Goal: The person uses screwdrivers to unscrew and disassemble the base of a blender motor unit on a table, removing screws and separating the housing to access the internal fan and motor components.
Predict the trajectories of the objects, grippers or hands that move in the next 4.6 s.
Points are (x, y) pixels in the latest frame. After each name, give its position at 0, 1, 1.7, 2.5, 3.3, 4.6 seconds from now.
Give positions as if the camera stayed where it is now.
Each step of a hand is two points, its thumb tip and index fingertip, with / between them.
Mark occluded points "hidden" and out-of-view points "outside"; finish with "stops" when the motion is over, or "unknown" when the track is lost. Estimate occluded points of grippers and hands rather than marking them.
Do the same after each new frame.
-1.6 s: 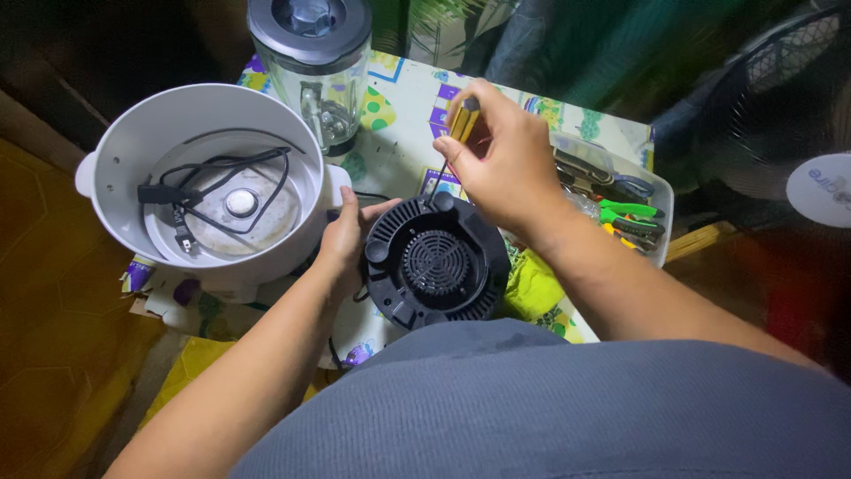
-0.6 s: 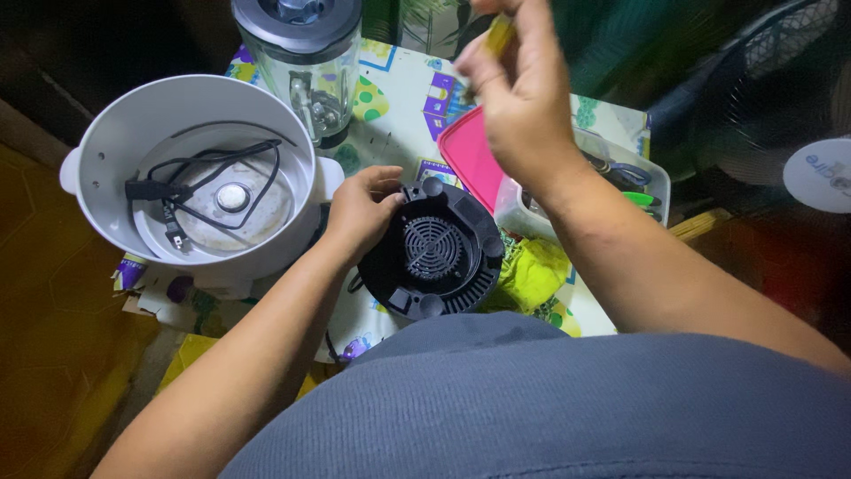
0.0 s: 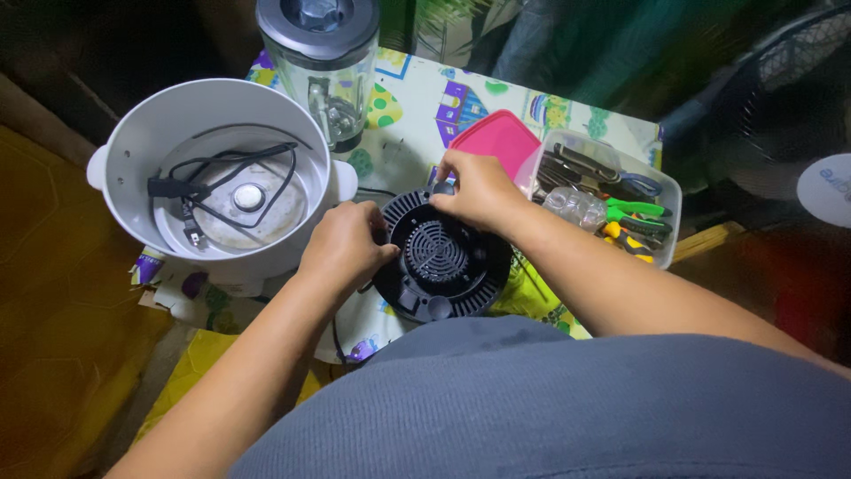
black vented base cover: (439, 253) (438, 253) (429, 256) (435, 252) (435, 250) (445, 271)
left hand: (393, 252)/(376, 233) (397, 248)/(395, 221) (384, 243)/(379, 210) (399, 327)/(374, 216) (401, 307)/(384, 214) (403, 246)/(392, 224)
right hand: (435, 203)/(445, 179) (433, 218)/(439, 212) (409, 220)/(418, 217) (427, 322)/(441, 293) (435, 246)/(443, 225) (500, 108)/(506, 103)

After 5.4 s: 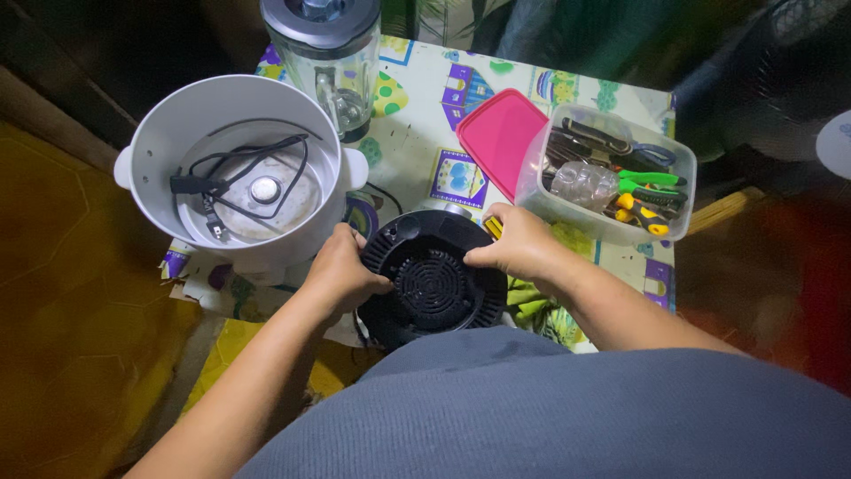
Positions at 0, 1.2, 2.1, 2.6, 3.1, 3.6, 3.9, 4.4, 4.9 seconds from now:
yellow and black screwdriver: (497, 232) (494, 258) (512, 260) (498, 230) (479, 233) (485, 232) (502, 199) (532, 220) (520, 227)
black vented base cover: (432, 282) (426, 303) (436, 291) (451, 278) (445, 296) (449, 298) (450, 265) (444, 232) (449, 224)
blender motor housing: (436, 253) (421, 259) (430, 245) (442, 276) (445, 282) (450, 274) (453, 271) (463, 275) (463, 275)
left hand: (387, 285)/(356, 244) (385, 317)/(352, 290) (395, 297)/(378, 269) (417, 273)/(401, 246) (470, 224)/(476, 230) (469, 227)/(477, 234) (435, 189)/(447, 213) (360, 208)/(384, 210) (378, 214)/(384, 217)
right hand: (469, 261)/(481, 229) (473, 288)/(487, 254) (483, 291)/(500, 268) (479, 256)/(490, 219) (468, 271)/(471, 224) (470, 271)/(477, 229) (471, 229)/(490, 200) (497, 214)/(509, 218) (490, 236)/(520, 217)

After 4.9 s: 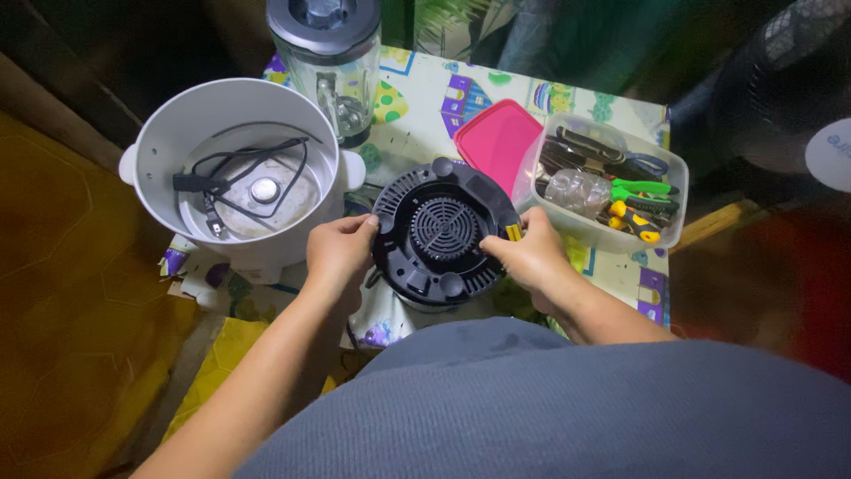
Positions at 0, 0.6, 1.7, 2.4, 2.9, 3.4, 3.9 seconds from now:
yellow and black screwdriver: (515, 236) (552, 177) (605, 175) (590, 190) (559, 199) (563, 203) (565, 206)
black vented base cover: (444, 232) (456, 172) (488, 151) (479, 176) (448, 183) stops
left hand: (376, 220)/(381, 223) (371, 149)/(377, 157) (404, 157)/(411, 133) (394, 185)/(402, 166) (420, 199)/(376, 164) (423, 223)/(375, 164) (423, 220)/(376, 162)
right hand: (484, 244)/(514, 226) (510, 179)/(522, 171) (566, 154)/(565, 158) (551, 178)/(550, 177) (514, 192)/(519, 192) (516, 195)/(519, 197) (522, 197)/(526, 199)

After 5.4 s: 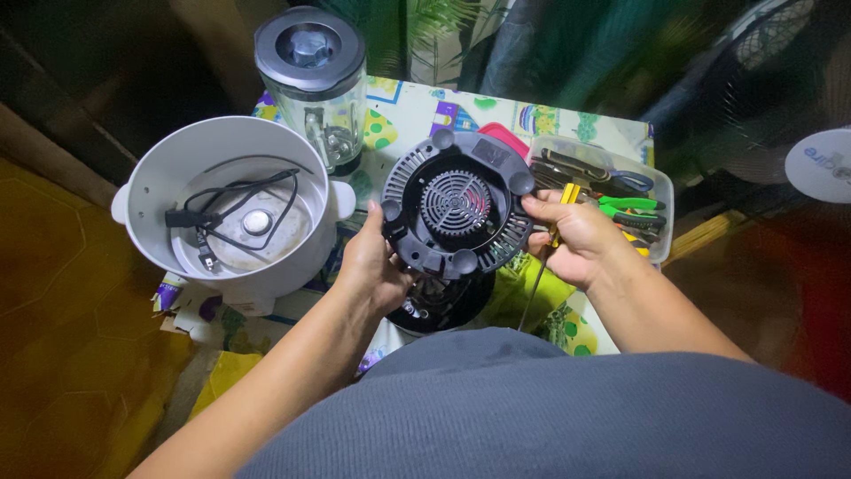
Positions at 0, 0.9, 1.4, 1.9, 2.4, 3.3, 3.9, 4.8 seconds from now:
yellow and black screwdriver: (562, 213) (568, 231) (568, 210) (573, 209) (525, 196) (472, 231) (506, 172) (325, 111)
black vented base cover: (456, 205) (461, 232) (465, 237) (476, 219) (456, 158) (424, 185) (434, 158) (442, 202)
glass blender jar: (322, 120) (322, 120) (322, 120) (322, 120) (312, 107) (327, 135) (292, 121) (292, 121)
round dark blender lid: (310, 49) (314, 61) (322, 58) (321, 60) (302, 53) (311, 75) (326, 84) (331, 86)
left hand: (370, 205)/(407, 211) (305, 59)/(296, 25) (315, 62)/(303, 49) (314, 59)/(313, 44) (344, 125)/(265, 85) (336, 154)/(277, 87) (399, 167)/(380, 195) (422, 198)/(419, 206)
right hand: (528, 199)/(531, 195) (538, 226)/(533, 216) (537, 214)/(532, 209) (546, 206)/(544, 203) (505, 176)/(510, 182) (452, 201)/(449, 207) (476, 189)/(475, 183) (353, 140)/(312, 90)

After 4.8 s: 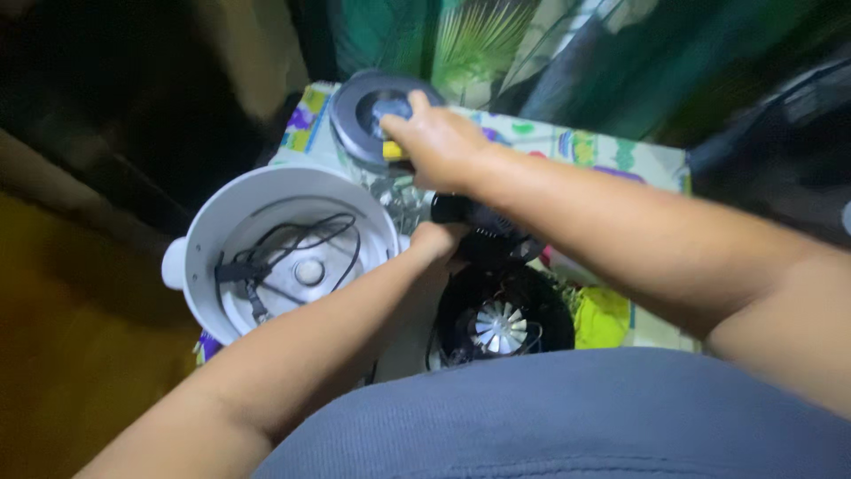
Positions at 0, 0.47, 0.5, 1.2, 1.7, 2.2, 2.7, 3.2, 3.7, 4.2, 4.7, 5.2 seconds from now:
yellow and black screwdriver: (395, 150) (380, 158) (380, 157) (491, 69) (479, 91) (424, 140) (645, 105) (618, 196) (624, 180) (632, 166) (592, 196) (552, 181)
black vented base cover: (488, 229) (494, 225) (495, 224) (491, 216) (489, 216) (485, 224) (513, 173) (526, 172) (518, 163) (529, 156) (522, 185) (517, 177)
round dark blender lid: (387, 116) (386, 112) (387, 111) (398, 90) (385, 100) stops
left hand: (468, 225)/(463, 232) (470, 228)/(466, 235) (470, 228)/(466, 235) (463, 227)/(459, 234) (463, 227)/(461, 234) (464, 227)/(462, 231) (479, 195)/(462, 179) (482, 199)/(470, 175) (443, 173)/(455, 168) (415, 143)/(431, 141) (425, 172)/(463, 174) (426, 203)/(446, 214)
right hand: (422, 180)/(382, 128) (419, 163)/(399, 141) (417, 160)/(399, 138) (457, 71)/(461, 72) (452, 99)/(452, 93) (410, 158)/(412, 134) (599, 110)/(621, 103) (574, 185)/(583, 189) (590, 162)/(597, 176) (587, 148)/(593, 148) (552, 192)/(580, 163) (530, 183)/(545, 159)

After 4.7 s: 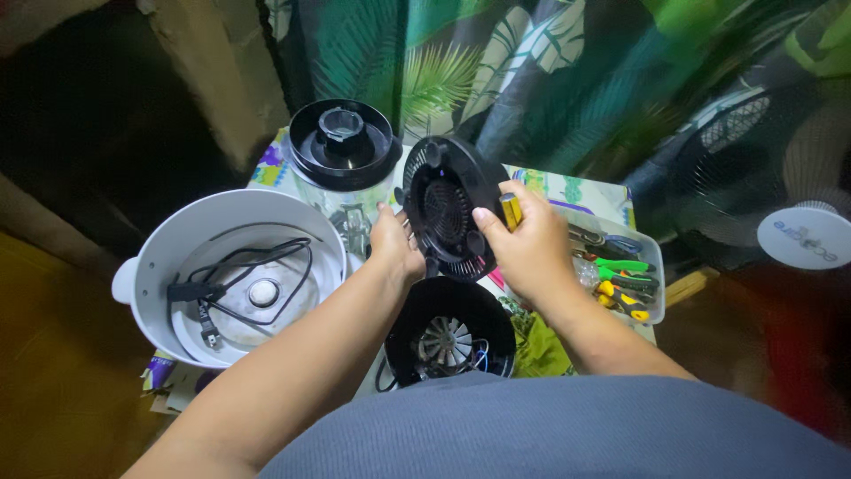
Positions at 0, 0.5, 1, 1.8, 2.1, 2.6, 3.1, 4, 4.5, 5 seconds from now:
yellow and black screwdriver: (513, 216) (488, 208) (459, 264) (490, 204) (523, 207) (551, 201) (564, 211) (558, 222) (551, 242) (579, 216)
black vented base cover: (452, 208) (457, 204) (435, 230) (442, 222) (456, 217) (466, 196) (475, 200) (468, 199) (449, 234) (443, 237)
left hand: (381, 205)/(418, 208) (385, 235)/(406, 246) (396, 283)/(403, 294) (390, 309)/(398, 314) (390, 306)/(398, 305) (398, 232)/(408, 230) (396, 225)/(408, 219) (370, 207)/(412, 217) (383, 209)/(408, 212) (377, 216)/(403, 217)
right hand: (478, 213)/(502, 188) (469, 210)/(481, 188) (460, 265)/(450, 256) (467, 219)/(473, 200) (493, 208)/(502, 197) (518, 192)/(525, 189) (538, 201)/(543, 201) (531, 231)/(536, 207) (528, 256)/(522, 247) (550, 195)/(542, 203)

